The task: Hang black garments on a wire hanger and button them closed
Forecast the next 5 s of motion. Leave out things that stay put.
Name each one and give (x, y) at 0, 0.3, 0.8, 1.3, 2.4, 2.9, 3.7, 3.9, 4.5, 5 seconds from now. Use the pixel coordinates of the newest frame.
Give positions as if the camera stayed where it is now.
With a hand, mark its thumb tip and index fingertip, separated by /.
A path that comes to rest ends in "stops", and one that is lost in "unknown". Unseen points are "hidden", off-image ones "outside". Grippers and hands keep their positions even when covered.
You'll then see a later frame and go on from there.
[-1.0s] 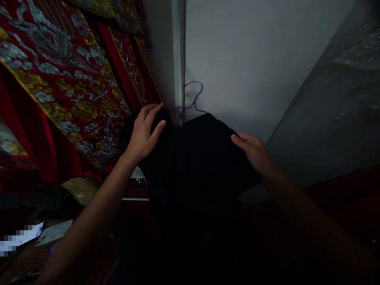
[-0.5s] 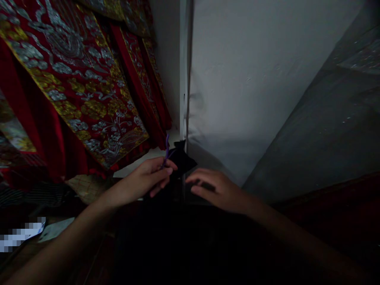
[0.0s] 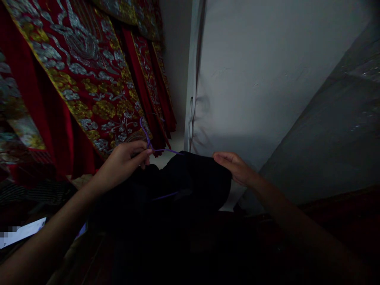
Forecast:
black short-sleeved garment: (175, 206) (177, 182) (195, 188) (185, 184) (194, 189) (192, 191) (192, 191) (191, 190) (187, 187) (190, 187)
purple wire hanger: (159, 162) (176, 119) (193, 136) (191, 133) stops
left hand: (153, 149)/(150, 157) (139, 130)/(140, 120) (178, 170)/(169, 174) (181, 170)/(172, 181) (192, 217)/(193, 215) (189, 218)/(193, 213) (191, 218)/(194, 220) (190, 216)/(193, 218) (198, 220)/(200, 225) (188, 144)/(191, 139)
right hand: (213, 155)/(214, 165) (230, 115)/(227, 126) (243, 135)/(236, 143) (206, 175)/(204, 172) (190, 214)/(193, 213) (191, 213)/(191, 218) (195, 214)/(196, 219) (194, 209)/(194, 212) (196, 146)/(196, 149) (196, 145)/(199, 150)

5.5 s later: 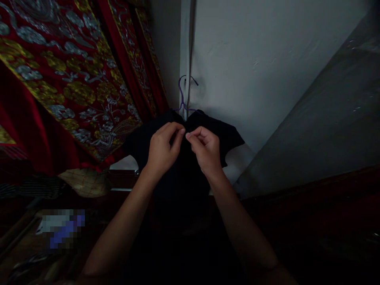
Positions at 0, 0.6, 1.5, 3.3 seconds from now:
black short-sleeved garment: (183, 176) (181, 178) (185, 165) (179, 194)
left hand: (184, 132)/(186, 134) (185, 133)/(189, 132) (137, 152)/(137, 158) (149, 177)/(149, 182)
right hand: (187, 134)/(190, 140) (190, 139)/(193, 146) (182, 169)/(185, 174) (199, 143)/(193, 141)

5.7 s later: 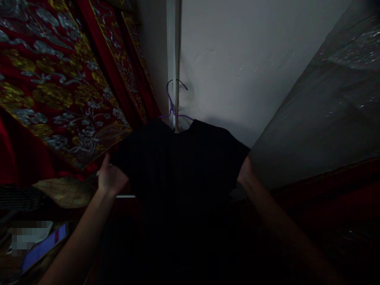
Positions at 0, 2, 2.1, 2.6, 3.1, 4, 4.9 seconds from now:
black short-sleeved garment: (181, 186) (163, 198) (171, 182) (172, 188) (160, 182) (158, 185) (178, 185)
purple wire hanger: (175, 124) (197, 134) (198, 123) (178, 127) stops
left hand: (115, 150)/(127, 147) (127, 152)/(142, 156) (128, 156)/(145, 160) (150, 185)/(149, 182) (155, 202)/(150, 194) (161, 212)/(157, 201) (162, 210)/(162, 203)

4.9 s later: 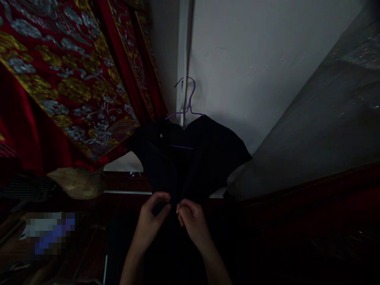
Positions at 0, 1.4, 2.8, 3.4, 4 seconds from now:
black short-sleeved garment: (184, 180) (184, 178) (186, 172) (182, 155) (187, 190)
left hand: (169, 204)/(168, 197) (184, 201)/(186, 204) (192, 134)/(192, 136) (120, 115)/(118, 119) (150, 160)/(149, 164)
right hand: (179, 207)/(178, 213) (190, 137)/(186, 142) (198, 136)/(202, 143) (189, 161)/(189, 166) (200, 195)/(200, 201)

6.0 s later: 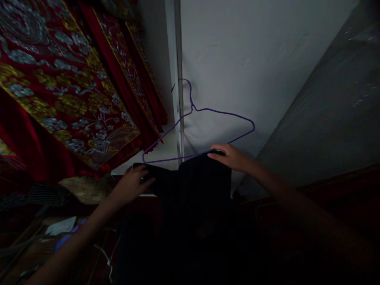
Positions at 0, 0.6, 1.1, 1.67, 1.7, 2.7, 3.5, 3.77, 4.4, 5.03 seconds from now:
black short-sleeved garment: (193, 206) (192, 202) (170, 203) (178, 210) (179, 210) (170, 213) (184, 200) (187, 196) (204, 196) (199, 191)
purple wire hanger: (196, 128) (194, 128) (190, 127) (189, 128) (188, 129) (193, 127) (183, 128) (185, 127) (182, 126) (182, 126)
left hand: (155, 181)/(149, 178) (158, 140)/(160, 132) (157, 137)/(160, 136) (153, 138)/(158, 134) (152, 138)/(158, 134) (157, 141)/(165, 137) (141, 133)/(148, 131) (144, 134)/(150, 133) (151, 112)/(158, 117) (149, 122)/(154, 124)
right hand: (208, 155)/(214, 159) (203, 170)/(201, 159) (198, 223)/(202, 220) (199, 186)/(193, 189) (201, 184)/(195, 183) (205, 241)/(193, 231) (226, 164)/(221, 154) (240, 152)/(249, 130) (234, 121)/(249, 140) (230, 133)/(228, 143)

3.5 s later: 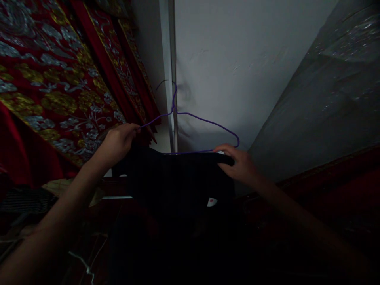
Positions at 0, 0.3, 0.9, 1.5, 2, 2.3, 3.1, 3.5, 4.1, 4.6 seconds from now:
black short-sleeved garment: (178, 198) (181, 194) (198, 193) (193, 189) (178, 193) (147, 217) (153, 186) (178, 181) (181, 183) (183, 179)
purple wire hanger: (177, 128) (179, 127) (176, 126) (176, 126) (156, 125) (140, 162) (154, 109) (152, 129) (169, 125) (172, 126)
left hand: (135, 132)/(142, 130) (139, 134)/(144, 133) (145, 112)/(152, 117) (143, 121)/(148, 123) (146, 111)/(168, 118) (139, 166)/(153, 163) (91, 153)/(102, 141) (161, 174)/(163, 176) (172, 175)/(173, 165) (180, 188)/(184, 188)
right hand: (217, 163)/(213, 153) (230, 151)/(238, 130) (225, 122)/(238, 139) (221, 133)/(220, 143) (202, 198)/(197, 190) (188, 169)/(184, 163) (217, 108)/(208, 116) (221, 113)/(211, 118) (230, 136)/(221, 136) (215, 184)/(216, 180)

